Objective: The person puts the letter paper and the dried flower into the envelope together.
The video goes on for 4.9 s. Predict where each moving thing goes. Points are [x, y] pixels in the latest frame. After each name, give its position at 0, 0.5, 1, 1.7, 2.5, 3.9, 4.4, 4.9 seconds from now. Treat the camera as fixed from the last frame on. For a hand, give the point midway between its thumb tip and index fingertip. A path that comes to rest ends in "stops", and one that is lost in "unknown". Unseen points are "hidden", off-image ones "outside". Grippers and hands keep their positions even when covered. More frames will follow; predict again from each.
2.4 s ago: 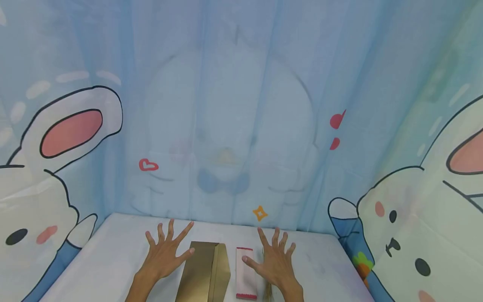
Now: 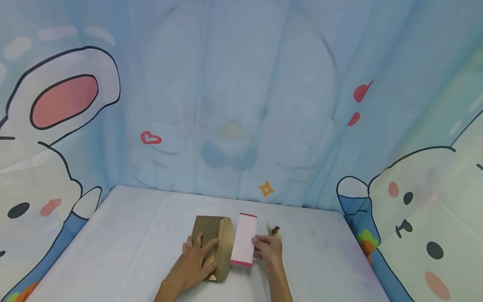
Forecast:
white letter paper with red borders: [244, 240] [228, 248] [225, 248] [222, 246] [219, 240] hidden hidden hidden
right hand: [266, 235] [252, 240] [248, 238] [242, 237] [234, 236] [233, 239] [235, 238] [268, 233]

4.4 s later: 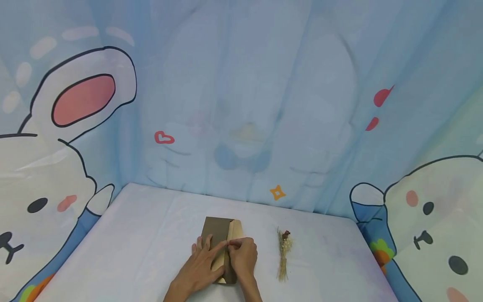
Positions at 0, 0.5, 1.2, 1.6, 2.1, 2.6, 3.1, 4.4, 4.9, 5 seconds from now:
small dried flower bouquet: [284, 253] [284, 253] [287, 246] [287, 247] [284, 246] [282, 246] [277, 246] [261, 247] [251, 247] [249, 247]
right hand: [245, 241] [279, 238] [299, 247] [298, 248] [297, 244] [294, 243] [290, 242] [275, 241] [265, 241] [264, 241]

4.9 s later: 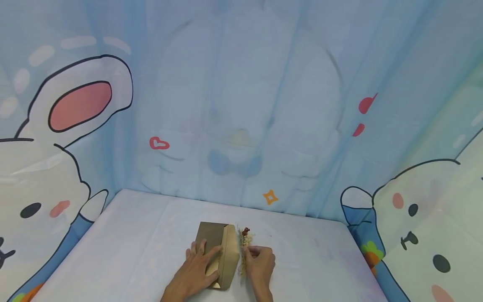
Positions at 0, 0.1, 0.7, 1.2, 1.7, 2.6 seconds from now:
small dried flower bouquet: [244, 248] [243, 248] [234, 249] [231, 250] [225, 250] hidden
right hand: [259, 244] [258, 244] [249, 244] [245, 247] [238, 246] [235, 244]

